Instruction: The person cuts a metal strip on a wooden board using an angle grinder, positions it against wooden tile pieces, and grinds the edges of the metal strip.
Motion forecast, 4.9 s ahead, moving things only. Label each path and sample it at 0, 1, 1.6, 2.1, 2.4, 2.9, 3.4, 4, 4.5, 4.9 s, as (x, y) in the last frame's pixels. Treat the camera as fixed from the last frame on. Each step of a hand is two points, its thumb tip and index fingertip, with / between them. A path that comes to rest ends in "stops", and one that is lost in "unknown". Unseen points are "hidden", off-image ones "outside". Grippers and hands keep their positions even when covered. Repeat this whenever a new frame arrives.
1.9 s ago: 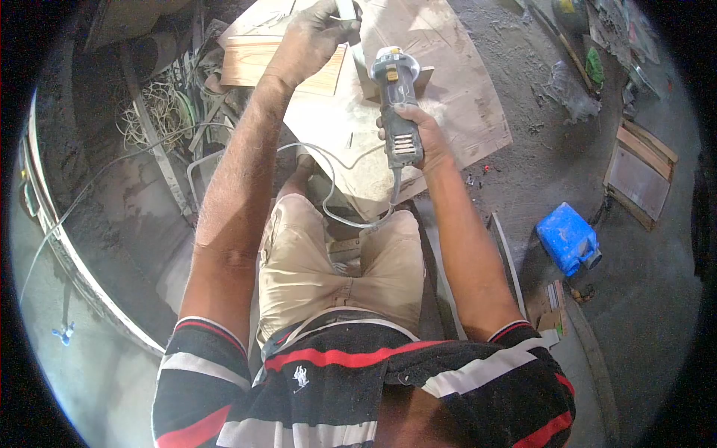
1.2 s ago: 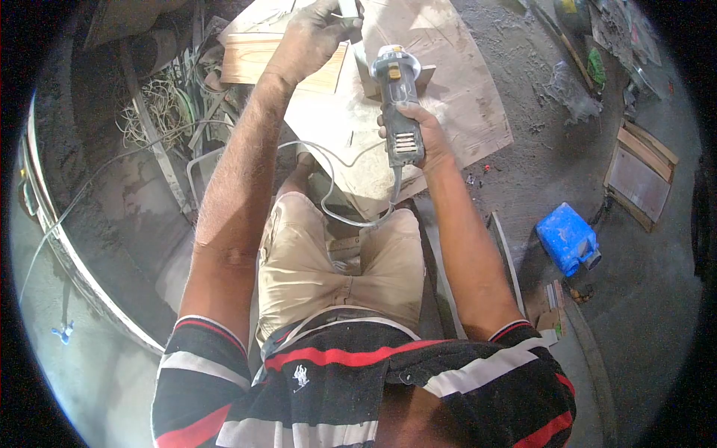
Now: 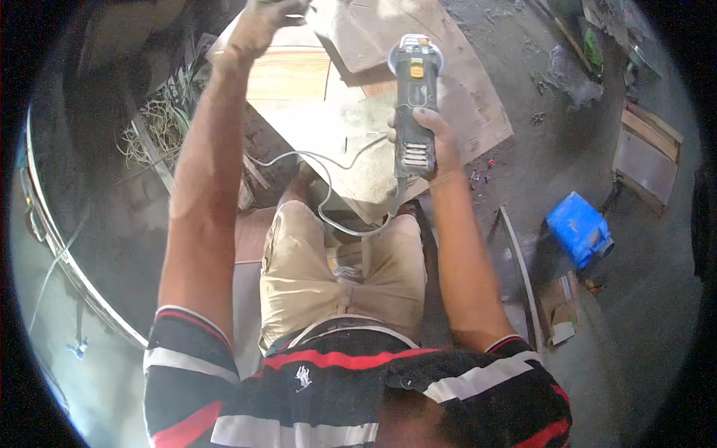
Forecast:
angle grinder: (416, 106) (442, 125) (438, 125) (436, 121) (437, 123) (440, 121) (439, 122) (436, 128) (437, 123) (442, 114)
long strip with wood-grain tile ends: (308, 25) (300, 26) (310, 20) (314, 17) (311, 17) (314, 18) (318, 17) stops
left hand: outside outside outside outside outside/(302, 2) (312, 1)/(305, 1) (335, 74)/(344, 65) (343, 27)/(343, 26) outside/(297, 9) (398, 129)/(392, 111)
right hand: (417, 112)/(400, 110) (445, 139)/(427, 133) (441, 139)/(422, 130) (437, 134)/(421, 128) (442, 135)/(420, 121) (443, 135)/(423, 124) (443, 134)/(424, 124) (439, 139)/(422, 130) (434, 139)/(422, 127) (433, 128)/(428, 113)

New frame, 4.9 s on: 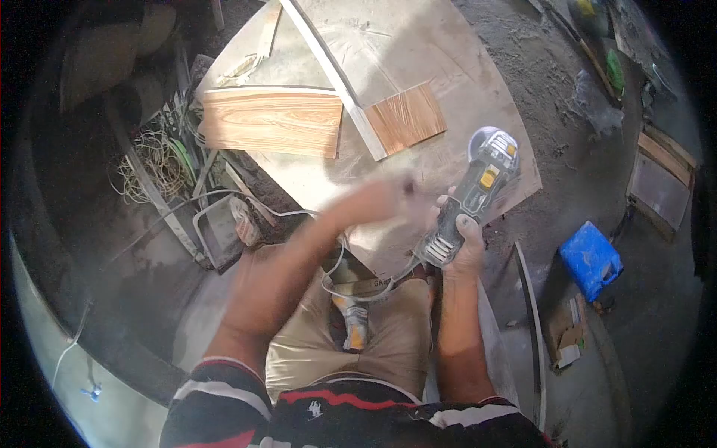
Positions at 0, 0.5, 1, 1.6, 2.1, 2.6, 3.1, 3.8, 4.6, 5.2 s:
angle grinder: (473, 196) (478, 184) (473, 179) (474, 187) (477, 184) (436, 178) (427, 171) (422, 171) stops
long strip with wood-grain tile ends: (323, 58) (323, 58) (323, 58) (328, 55) (337, 53) (337, 71) (346, 89) (347, 81) (343, 84) (343, 86)
left hand: (420, 212)/(412, 181) (456, 269)/(459, 223) (412, 215)/(398, 200) (323, 18)/(321, 22) outside (347, 83)/(356, 68) (352, 103)/(363, 88) (350, 98)/(363, 83) (347, 106)/(360, 89) (348, 108)/(359, 92)
right hand: (462, 219)/(455, 190) (454, 220)/(449, 198) (454, 179)/(467, 170) (459, 196)/(470, 179) (456, 205)/(472, 177) (419, 189)/(435, 171) (406, 181)/(430, 160) (398, 183)/(425, 162) stops

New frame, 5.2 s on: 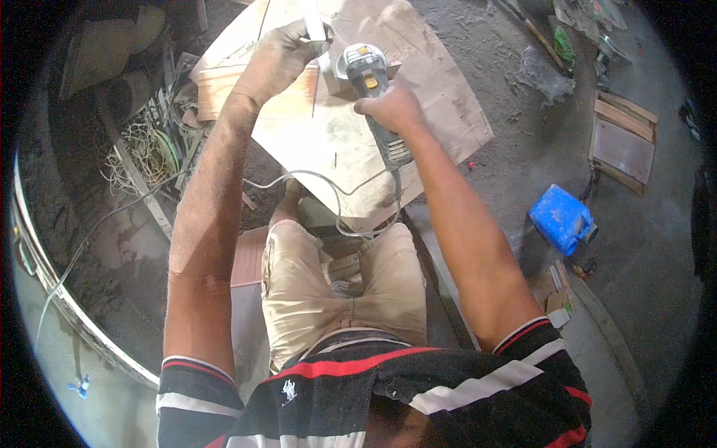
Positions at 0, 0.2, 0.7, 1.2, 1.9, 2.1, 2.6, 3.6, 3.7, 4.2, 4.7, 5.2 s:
angle grinder: (375, 103) (374, 103) (373, 102) (373, 103) (372, 102) (372, 102) (372, 102) (408, 94) (428, 103) (460, 138) (440, 131) (378, 106)
long strip with wood-grain tile ends: (319, 38) (321, 38) (319, 38) (318, 39) (317, 39) (316, 39) (316, 40) (303, 24) (297, 27) (269, 62) (282, 91) (261, 94)
left hand: (323, 47)/(330, 38) (326, 48)/(332, 39) (323, 46)/(329, 37) (324, 46)/(329, 37) (322, 46)/(325, 39) (321, 47)/(326, 37) (322, 46)/(326, 38) (305, 18)/(308, 14) (297, 14)/(302, 11) (262, 52)/(265, 49) (262, 81)/(262, 78) (270, 92)/(266, 87)

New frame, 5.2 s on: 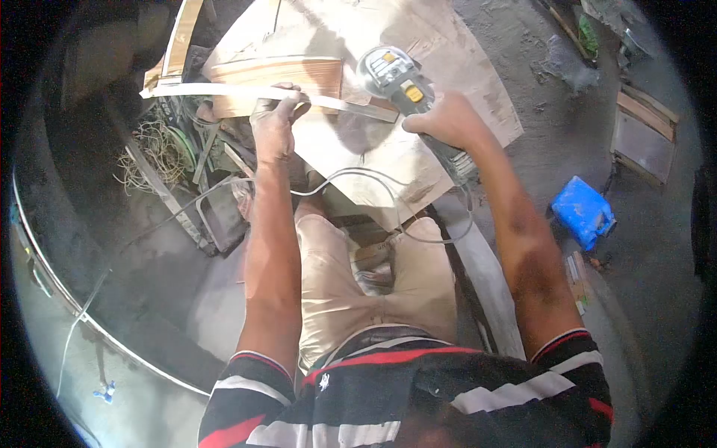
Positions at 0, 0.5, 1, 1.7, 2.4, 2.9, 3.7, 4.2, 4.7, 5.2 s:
angle grinder: (417, 110) (410, 108) (406, 93) (408, 102) (405, 103) (403, 103) (402, 100) (475, 108) (489, 137) (497, 140)
long strip with wood-grain tile ends: (286, 95) (283, 97) (288, 91) (296, 73) (297, 73) (297, 73) (288, 73) (253, 48) (271, 71) (344, 60)
left hand: (296, 93)/(290, 86) (310, 97)/(306, 88) (284, 85)/(276, 78) (317, 83)/(310, 71) (320, 84)/(312, 70) (320, 84)/(313, 69) (316, 85)/(310, 70) (277, 53)/(269, 44) (281, 71)/(275, 66) (350, 60)/(344, 56)
right hand: (410, 124)/(425, 102) (405, 122)/(417, 104) (401, 106)/(414, 87) (400, 118)/(417, 95) (399, 117)/(413, 95) (397, 117)/(412, 95) (398, 117)/(412, 95) (460, 114)/(472, 103) (480, 141)/(487, 134) (486, 145)/(493, 139)

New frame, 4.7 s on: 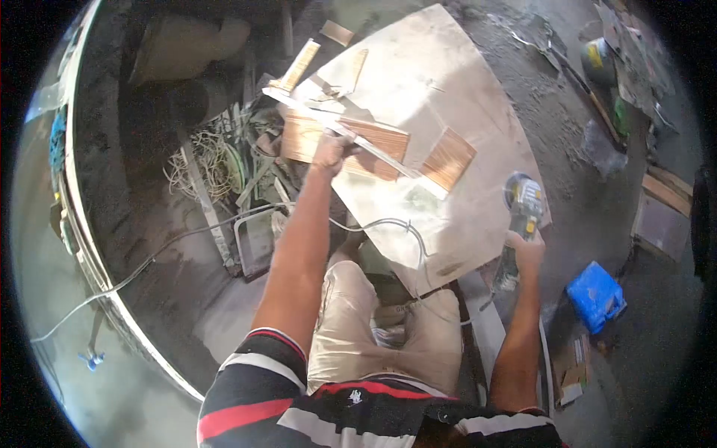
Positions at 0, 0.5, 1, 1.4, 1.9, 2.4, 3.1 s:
angle grinder: (520, 230) (526, 232) (534, 245) (530, 244) (530, 241) (521, 223) (517, 228)
long strip with wood-grain tile ends: (347, 134) (410, 139) (452, 148) stops
short white strip offcut: hidden hidden hidden hidden (406, 105) (404, 107) (426, 151)
left hand: (354, 134)/(349, 128) (414, 138)/(409, 133) (446, 141)/(448, 141) (443, 136)/(443, 138) (382, 91)/(378, 82) (380, 96)/(380, 89) (417, 177)/(415, 171)
right hand: (512, 233)/(519, 226) (515, 236)/(523, 230) (525, 245)/(530, 240) (522, 246)/(527, 241) (522, 243)/(527, 238) (511, 227)/(517, 223) (507, 230)/(512, 225)

